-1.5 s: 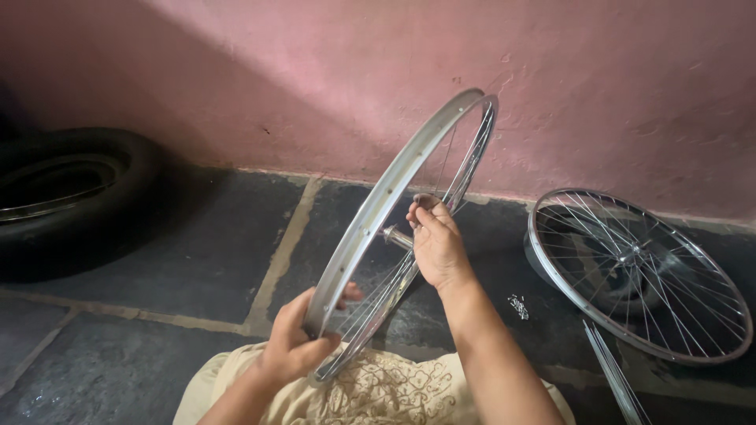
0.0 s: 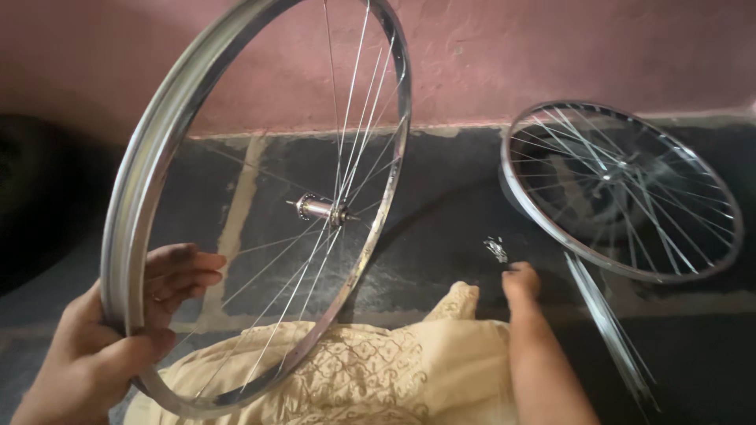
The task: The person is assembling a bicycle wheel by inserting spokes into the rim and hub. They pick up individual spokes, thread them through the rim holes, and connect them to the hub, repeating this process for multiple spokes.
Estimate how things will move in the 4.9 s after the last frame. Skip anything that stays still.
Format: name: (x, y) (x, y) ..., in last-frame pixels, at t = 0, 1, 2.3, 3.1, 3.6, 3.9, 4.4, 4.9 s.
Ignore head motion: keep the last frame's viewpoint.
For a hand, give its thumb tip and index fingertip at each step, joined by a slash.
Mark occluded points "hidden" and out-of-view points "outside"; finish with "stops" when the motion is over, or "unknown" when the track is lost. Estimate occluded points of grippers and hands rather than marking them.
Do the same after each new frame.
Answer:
partly laced silver bicycle wheel: (313, 209) (319, 191) (360, 208) (349, 214) (342, 221) (328, 216) (332, 203) (324, 191)
left hand: (163, 346)/(188, 249) (247, 318)/(264, 259) (399, 299)/(408, 302) (393, 309)/(397, 315) (395, 297)/(395, 307) (376, 291)/(386, 285) (335, 290)/(341, 252) (350, 295)/(329, 239)
right hand: (501, 263)/(509, 253) (464, 254)/(456, 259) (401, 394)/(406, 391) (403, 403)/(404, 395) (398, 406)/(388, 399) (396, 393)/(391, 385) (374, 321)/(370, 313) (389, 310)/(381, 306)

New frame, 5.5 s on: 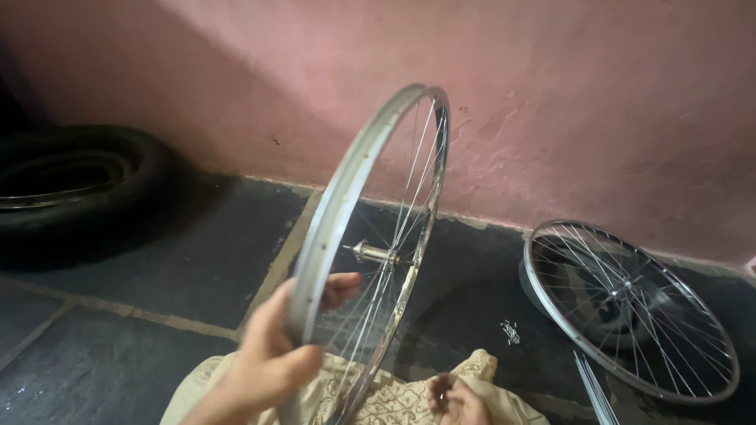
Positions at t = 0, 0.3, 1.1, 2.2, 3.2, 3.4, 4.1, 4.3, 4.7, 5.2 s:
partly laced silver bicycle wheel: (376, 253) (372, 269) (362, 281) (366, 280) (368, 281) (367, 282) (376, 286) stops
left hand: (308, 356)/(332, 276) (209, 417)/(222, 334) outside/(140, 393) outside outside/(148, 396) outside/(153, 397) outside/(180, 403) outside/(182, 406) outside/(183, 406) outside/(179, 406)
right hand: (445, 382)/(433, 374) (457, 315)/(455, 310) (453, 289)/(459, 283) (456, 291)/(462, 287) (490, 252)/(497, 247) (490, 254)/(496, 248) (496, 249)/(502, 253) stops

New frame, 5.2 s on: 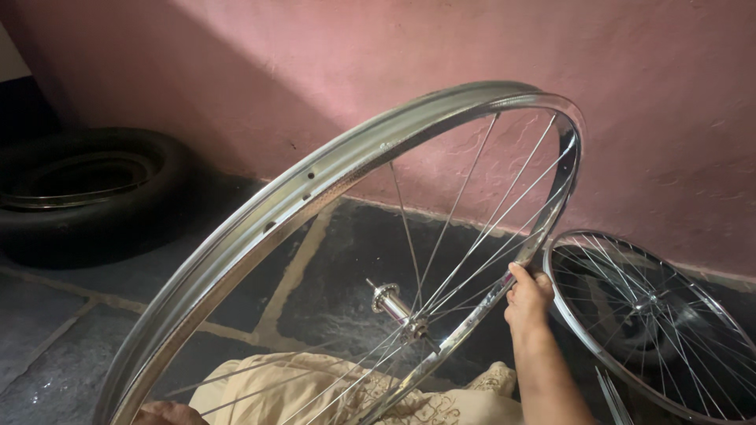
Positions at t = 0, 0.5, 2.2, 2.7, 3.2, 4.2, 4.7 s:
partly laced silver bicycle wheel: (390, 297) (388, 300) hidden (371, 297) (377, 308) (392, 319) (395, 292)
right hand: (511, 262)/(520, 263) (508, 253)/(514, 261) (549, 202)/(554, 179) (510, 287)/(515, 278) (450, 337)/(452, 329) (438, 337)/(445, 328) (445, 335)/(453, 336)

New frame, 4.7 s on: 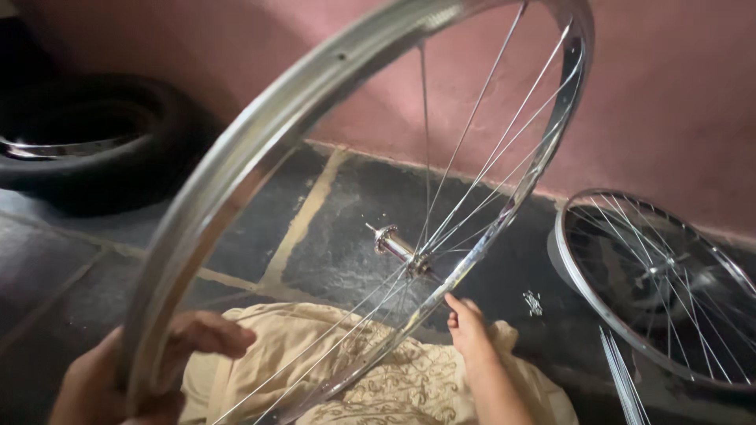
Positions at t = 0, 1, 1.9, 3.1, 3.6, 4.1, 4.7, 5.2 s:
partly laced silver bicycle wheel: (396, 243) (387, 213) (417, 214) (433, 215) (419, 212) stops
left hand: (174, 397)/(203, 316) (329, 230)/(350, 186) (423, 213)/(421, 188) (463, 272)/(465, 275) (456, 264)/(462, 268) (459, 262)/(467, 260) stops
right hand: (447, 287)/(455, 289) (437, 295)/(438, 295) (441, 328)/(439, 325) (451, 363)/(450, 355) (498, 329)/(500, 322) (480, 273)/(484, 259) (474, 274)/(478, 263) (473, 288)/(470, 269)

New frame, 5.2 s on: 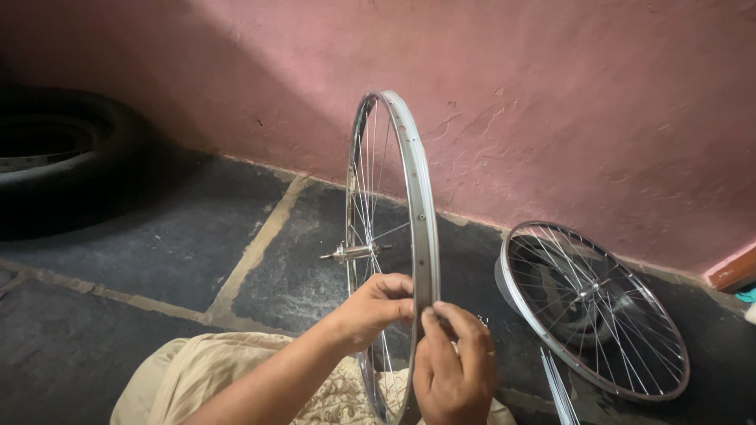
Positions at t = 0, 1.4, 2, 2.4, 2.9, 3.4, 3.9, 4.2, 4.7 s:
partly laced silver bicycle wheel: (382, 250) (376, 252) (376, 251) (378, 251) (380, 252) (380, 252) (381, 250) (349, 244) (322, 235)
left hand: (417, 306)/(425, 301) (411, 310)/(421, 308) (415, 306)/(425, 310) (414, 309)/(424, 307) (415, 311)/(426, 305) (418, 308)/(430, 312) (432, 334)/(415, 267) (318, 294)/(336, 231) (191, 265)/(234, 214)
right hand: (432, 329)/(429, 310) (400, 390)/(414, 366) (400, 390)/(414, 368) (398, 390)/(412, 368) (400, 392)/(414, 370) (403, 391)/(417, 371) (395, 408)/(412, 373) outside/(380, 383) (347, 414)/(353, 384)

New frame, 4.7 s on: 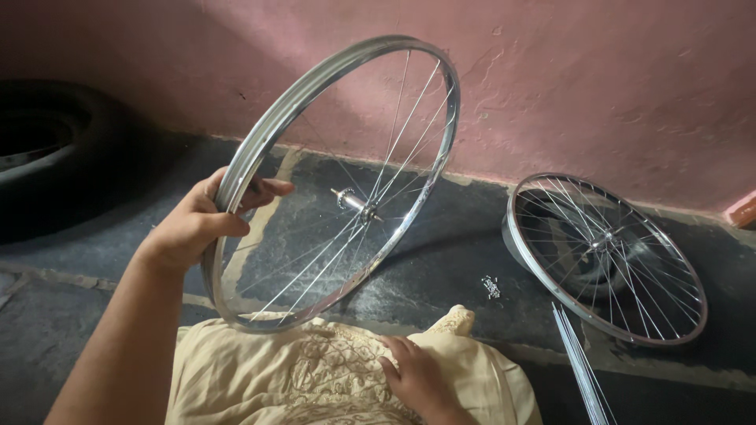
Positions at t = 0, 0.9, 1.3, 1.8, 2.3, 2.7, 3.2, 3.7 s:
partly laced silver bicycle wheel: (348, 199) (346, 196) (329, 195) (334, 190) (342, 194) (345, 205) (338, 208) (333, 186)
left hand: (239, 236)/(268, 188) (262, 240)/(287, 191) (262, 256)/(285, 200) (268, 269)/(288, 220) (290, 297)/(285, 258) (292, 267)/(315, 230) (247, 307)/(268, 262) (236, 261)/(263, 215)
right hand: (382, 357)/(384, 333) (339, 243)/(332, 229) (344, 195)/(333, 170) (342, 172)/(351, 173) (339, 193)/(338, 188) (333, 238)/(330, 226) (455, 289)/(460, 282) (468, 286)/(469, 291)

